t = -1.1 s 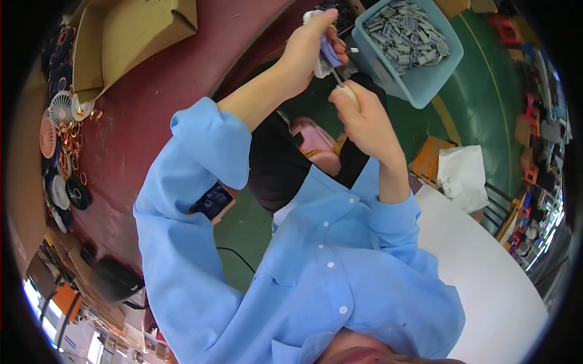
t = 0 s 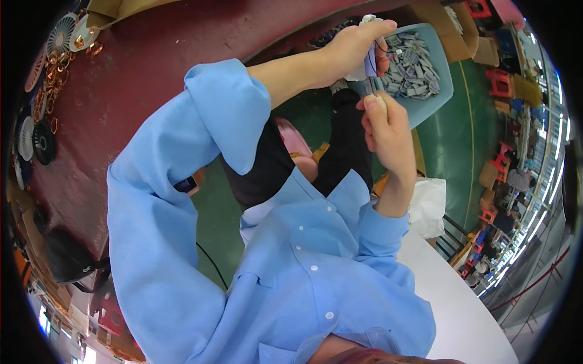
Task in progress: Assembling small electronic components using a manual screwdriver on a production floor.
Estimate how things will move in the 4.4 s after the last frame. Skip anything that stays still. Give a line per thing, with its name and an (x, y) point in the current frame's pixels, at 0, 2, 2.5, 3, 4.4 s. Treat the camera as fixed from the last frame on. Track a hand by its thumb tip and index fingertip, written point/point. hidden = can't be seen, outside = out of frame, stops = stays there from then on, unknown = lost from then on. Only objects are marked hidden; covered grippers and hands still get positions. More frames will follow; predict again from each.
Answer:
cream-handled screwdriver: (378, 98) (369, 140) (396, 101) (403, 137) (454, 178)
white plastic fan handle shell: (363, 56) (359, 66) (351, 93) (329, 119) (325, 111)
purple battery with wires: (371, 62) (363, 70) (357, 90) (343, 117) (471, 183)
left hand: (392, 24)/(384, 52) (385, 31)/(378, 70) (391, 58)/(372, 91) (391, 104)/(348, 124) (379, 87)/(340, 108)
right hand: (369, 96)/(363, 114) (355, 143)/(354, 146) (366, 98)/(375, 99) (392, 123)/(389, 127) (451, 161)/(449, 163)

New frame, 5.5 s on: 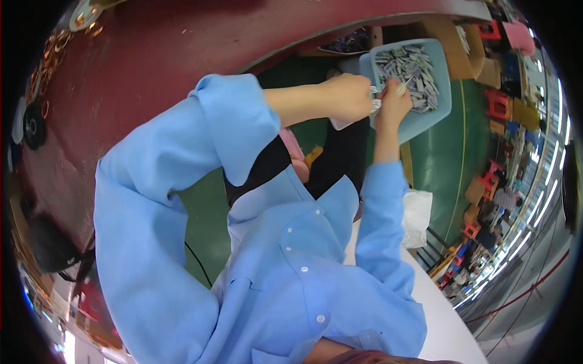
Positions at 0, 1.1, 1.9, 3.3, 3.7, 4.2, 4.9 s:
cream-handled screwdriver: (403, 87) (362, 132) (449, 100) (390, 108) hidden hidden hidden
left hand: (364, 101)/(358, 97) (352, 99)/(350, 79) (357, 105)/(354, 80) (318, 120)/(327, 94) (277, 129)/(276, 111) (257, 144)/(262, 127) (252, 170)/(257, 148)
right hand: (390, 79)/(387, 82) (352, 128)/(348, 124) (460, 86)/(452, 89) (388, 104)/(386, 109) (377, 116)/(377, 121) (364, 114)/(364, 114) (364, 100)/(362, 102)

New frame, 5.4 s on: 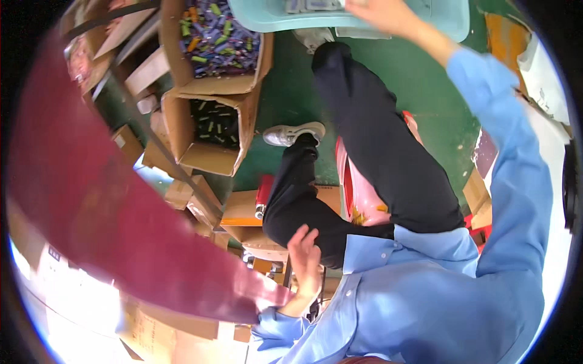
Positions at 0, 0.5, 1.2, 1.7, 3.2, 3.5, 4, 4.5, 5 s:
cream-handled screwdriver: hidden (306, 299) (331, 310) (313, 310) (332, 297) (327, 298) (329, 313) (337, 321) (333, 305)
white plastic fan handle shell: hidden (292, 292) (264, 308) (253, 323) (280, 310) (281, 298) (278, 311) (280, 319) (278, 320)
purple battery with wires: hidden hidden (267, 307) (268, 321) (299, 313) (288, 300) (286, 315) (283, 320) (288, 320)
left hand: (315, 248)/(300, 231) (265, 298)/(284, 265) (227, 321)/(257, 308) (245, 333)/(259, 320) (257, 322)/(291, 308) (242, 308)/(275, 296) (243, 327)/(277, 314) (240, 335)/(282, 326) (254, 342)/(286, 324)
right hand: (350, 9)/outside (304, 312)/(305, 294) (328, 313)/(325, 305) (306, 313)/(302, 306) (320, 296)/(319, 291) (313, 300)/(313, 290) (330, 315)/(323, 307) (343, 324)/(333, 317) (338, 307)/(327, 301)

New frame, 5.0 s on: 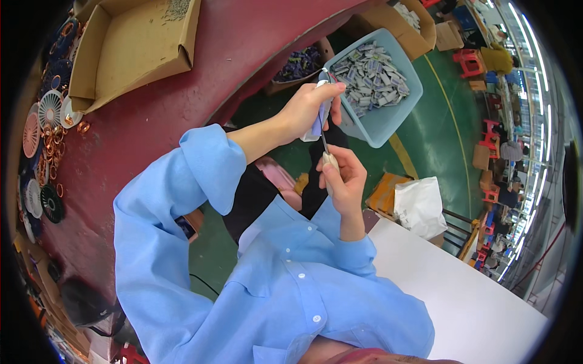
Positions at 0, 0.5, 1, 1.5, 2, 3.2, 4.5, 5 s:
cream-handled screwdriver: (327, 156) (326, 147) (331, 149) (335, 152) (339, 140) (319, 167) (342, 135) (319, 121)
white plastic fan handle shell: (318, 111) (315, 107) (315, 108) (315, 117) (309, 119) (318, 103) (310, 116) (309, 94)
purple battery with wires: (319, 121) (316, 113) (315, 112) (314, 122) (310, 122) (317, 106) (322, 109) (313, 90)
left hand: (342, 84)/(336, 111) (313, 57)/(327, 100) (314, 60)/(330, 99) (335, 75)/(330, 113) (338, 74)/(323, 109) (325, 59)/(332, 93) (327, 71)/(324, 102) (308, 43)/(323, 80)
right hand: (323, 166)/(323, 150) (324, 155)/(322, 145) (330, 159)/(329, 145) (335, 159)/(334, 147) (338, 148)/(346, 146) (320, 173)/(312, 161) (344, 139)/(340, 137) (315, 123)/(323, 119)

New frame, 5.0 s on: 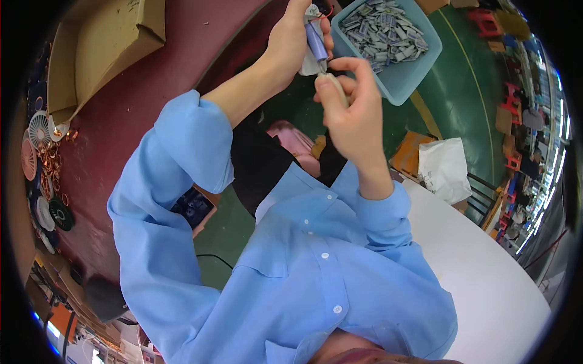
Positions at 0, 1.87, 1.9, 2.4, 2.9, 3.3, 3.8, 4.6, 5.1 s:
cream-handled screwdriver: (327, 77) (379, 56) (378, 56) (428, 100) (374, 71) (342, 107) (355, 122) (376, 82) (354, 77)
white plastic fan handle shell: (311, 47) (336, 88) (335, 88) (332, 98) (332, 93) (341, 78) (346, 93) hidden hidden
purple battery with wires: (315, 43) (365, 55) (364, 56) (424, 78) (358, 52) hidden hidden hidden hidden
left hand: outside/(326, 30) (365, 33)/(377, 63) (364, 35)/(375, 64) (370, 52)/(347, 93) (356, 71)/(347, 84) (349, 41)/(340, 65) (342, 37)/(329, 54) (340, 61)/(323, 54) (319, 62)/(310, 52)
right hand: (322, 81)/(331, 75) (352, 52)/(361, 49) (352, 53)/(359, 51) (429, 76)/(425, 83) (377, 55)/(370, 55) (360, 84)/(334, 84) (357, 101)/(346, 104) (371, 72)/(372, 76) (350, 75)/(353, 80)

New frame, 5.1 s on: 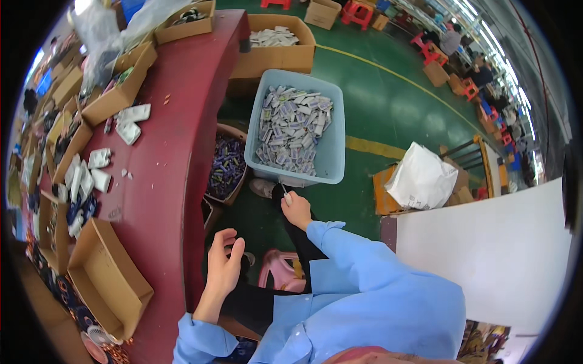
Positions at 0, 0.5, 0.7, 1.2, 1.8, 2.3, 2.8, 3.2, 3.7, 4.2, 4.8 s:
cream-handled screwdriver: (287, 197) (287, 189) (287, 188) (293, 185) (288, 184) (288, 184) (286, 185) (304, 182) (340, 185) (296, 158) (280, 159)
left hand: (240, 241)/(233, 232) (222, 246)/(214, 232) (184, 247)/(166, 229) (179, 257)/(151, 239) (178, 273)/(156, 249) (188, 279)/(165, 256) (188, 274)/(164, 254) unknown
right hand: (283, 198)/(288, 199) (283, 192)/(289, 194) (284, 189)/(289, 192) (288, 186)/(292, 191) (285, 186)/(289, 190) (284, 186)/(287, 189) (282, 188)/(287, 189) (299, 182)/(301, 184) (333, 183)/(334, 186) (295, 160)/(297, 159) (275, 162)/(288, 159)

